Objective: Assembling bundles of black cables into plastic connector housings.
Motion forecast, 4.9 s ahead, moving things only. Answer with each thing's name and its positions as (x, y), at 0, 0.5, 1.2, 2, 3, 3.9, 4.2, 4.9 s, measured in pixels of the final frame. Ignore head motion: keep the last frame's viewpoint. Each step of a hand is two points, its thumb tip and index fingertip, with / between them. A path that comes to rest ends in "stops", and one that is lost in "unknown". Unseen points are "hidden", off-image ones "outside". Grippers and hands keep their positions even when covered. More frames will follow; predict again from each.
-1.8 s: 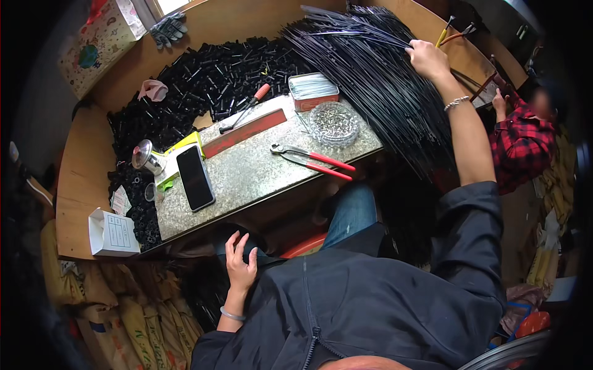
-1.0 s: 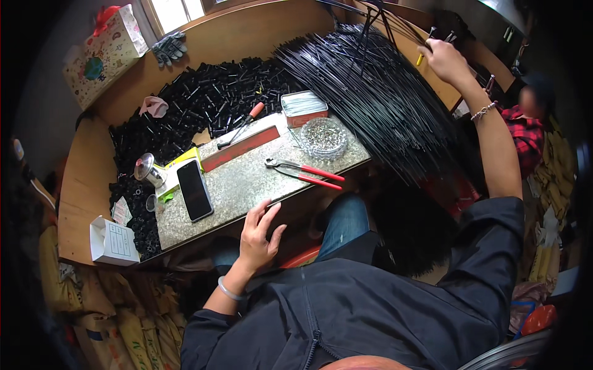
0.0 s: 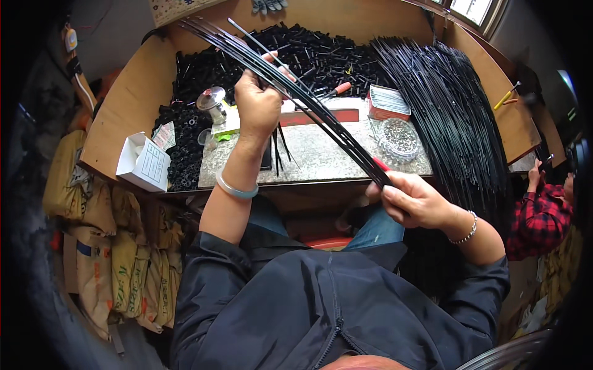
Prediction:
bundle of long black rods: (296, 92) (271, 86) (300, 89) (306, 89) (314, 94) (335, 117) (337, 119) (334, 122)
left hand: (283, 71)/(277, 57) (250, 64)/(259, 56) (314, 73)/(321, 62) (326, 77)/(335, 75) (347, 99)/(347, 71) (344, 111)/(348, 87) (340, 116)/(354, 89) (350, 130)/(356, 120)
right hand: (383, 190)/(370, 194) (485, 167)/(469, 165) (376, 103)/(369, 99) (422, 62)/(410, 62) (462, 128)/(449, 119) (392, 192)/(369, 181) (397, 196)/(371, 185) (400, 200)/(379, 206)

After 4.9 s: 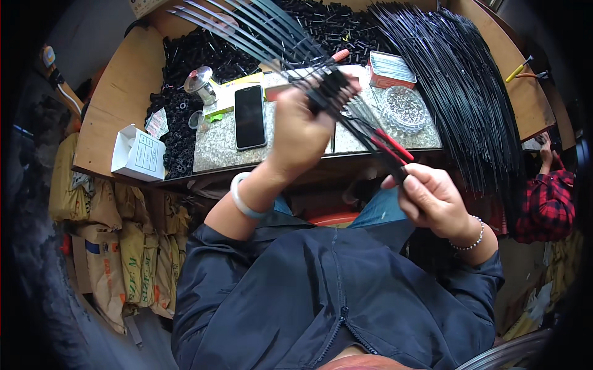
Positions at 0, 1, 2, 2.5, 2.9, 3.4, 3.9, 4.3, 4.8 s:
bundle of long black rods: (324, 92) (321, 134) (323, 147) stops
left hand: (345, 100)/(352, 88) (335, 158)/(348, 148) (328, 163)/(358, 160) stops
right hand: (405, 180)/(382, 186) (344, 178)/(345, 171) (386, 63)/(386, 60) (338, 75)/(336, 72) (329, 77)/(331, 74) (326, 78)/(326, 75) (327, 75)/(328, 72) (328, 75)/(329, 73) (389, 64)/(391, 62)

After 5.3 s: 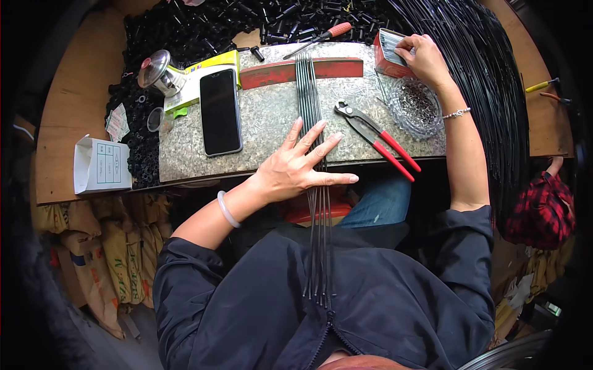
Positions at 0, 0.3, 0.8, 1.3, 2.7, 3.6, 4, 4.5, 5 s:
thin metal wire: hidden hidden hidden hidden (320, 58) (316, 59) (311, 57) (306, 58) hidden
right hand: (399, 49)/(401, 46) (402, 39)/(403, 37) (310, 79)/(323, 86) (386, 43)/(392, 39) (327, 55)/(331, 53) (323, 55)/(326, 53) (318, 56)/(320, 53) (313, 56)/(312, 51) (395, 44)/(397, 40)

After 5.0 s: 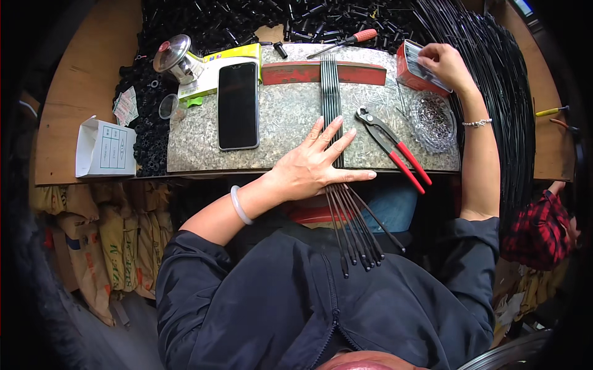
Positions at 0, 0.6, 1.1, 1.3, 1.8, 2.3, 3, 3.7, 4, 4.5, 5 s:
bundle of long black rods: (333, 151) (330, 149) (332, 149) (332, 150) (332, 151) (337, 148) (348, 143) (357, 169) (356, 176) (354, 182) (351, 189)
thin metal wire: hidden (345, 56) (333, 59) (333, 59) (333, 60) (325, 59) hidden hidden hidden hidden hidden
thin metal wire: hidden hidden hidden hidden hidden hidden hidden (420, 199) (412, 200) (401, 214) (387, 238)
right hand: (417, 56)/(420, 53) (355, 53)/(358, 50) (340, 55)/(340, 53) (339, 55)/(340, 54) (336, 56)/(340, 57) (330, 52)/(329, 50) (417, 63)/(419, 62) (435, 208)/(441, 207) (430, 205)/(436, 206) (419, 216)/(419, 211) (414, 235)/(415, 240)

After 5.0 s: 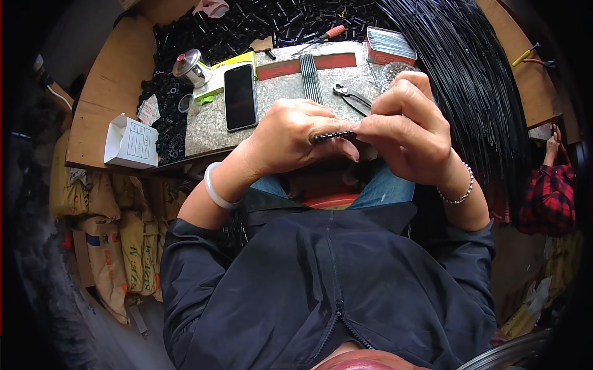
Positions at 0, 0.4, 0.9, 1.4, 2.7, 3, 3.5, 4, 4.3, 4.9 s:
bundle of long black rods: (319, 120) (315, 120) (349, 140) (360, 160) (348, 245) (349, 232) (353, 232) (353, 239) (352, 237) (347, 249)
thin metal wire: hidden hidden hidden hidden (348, 149) (355, 144) (358, 142) (356, 147) (353, 149) (343, 157)
thin metal wire: (341, 133) (330, 136) hidden hidden (341, 141) (347, 138) (349, 135) (346, 140) (342, 143) (340, 150)
black plastic sleeve connector: hidden hidden hidden hidden hidden hidden hidden hidden (300, 104) (308, 140)
black plastic connector with flared tip: hidden hidden hidden hidden hidden hidden (276, 31) (277, 34) (282, 100) (289, 137)
left hand: (343, 149)/(344, 132) (347, 165)/(356, 127) (330, 141)/(337, 92) (320, 145)/(311, 146) (276, 45)/(275, 38) (308, 43)/(306, 36) (276, 38)/(272, 32) (283, 36)/(277, 32) (299, 105)/(306, 103) (302, 136)/(313, 140)
right hand: (371, 136)/(361, 126) (388, 178)/(420, 69) (369, 137)/(368, 150) (369, 291)/(379, 258) (346, 158)/(330, 173) (351, 154)/(334, 168) (353, 151)/(336, 164) (353, 157)/(335, 167) (350, 164)/(343, 167) (337, 174)/(333, 177)

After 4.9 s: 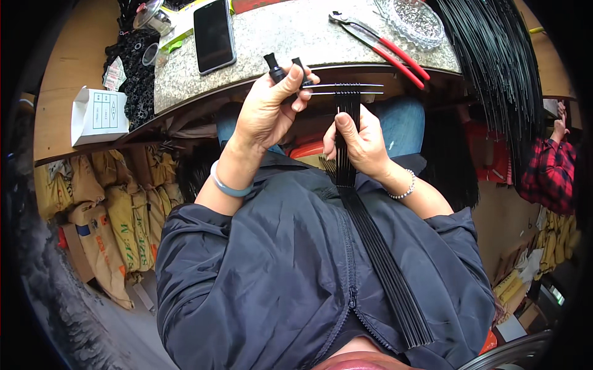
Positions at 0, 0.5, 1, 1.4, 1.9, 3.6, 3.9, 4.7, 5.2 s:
black plastic sleeve connector: (301, 72) (317, 76) (315, 71) (317, 73) (321, 77) (320, 81) (323, 78) (325, 91) (326, 91)
black plastic connector with flared tip: (275, 69) (287, 75) (283, 72) (283, 74) (271, 95) (282, 89) (286, 84) (319, 50) (319, 51)
left hand: (293, 67)/(308, 72) (312, 73)/(325, 70) (311, 68)/(324, 68) (314, 73)/(325, 75) (291, 83)/(317, 74) (313, 97)/(319, 92) (313, 88)/(318, 83) (318, 49)/(331, 44) (317, 55)/(330, 54)
right hand: (340, 114)/(334, 119) (337, 115)/(328, 121) (337, 112)/(328, 118) (335, 110)/(324, 115) (333, 113)/(321, 113) (349, 97)/(313, 132) (344, 94)/(322, 137) (344, 94)/(326, 134) (344, 94)/(327, 133)

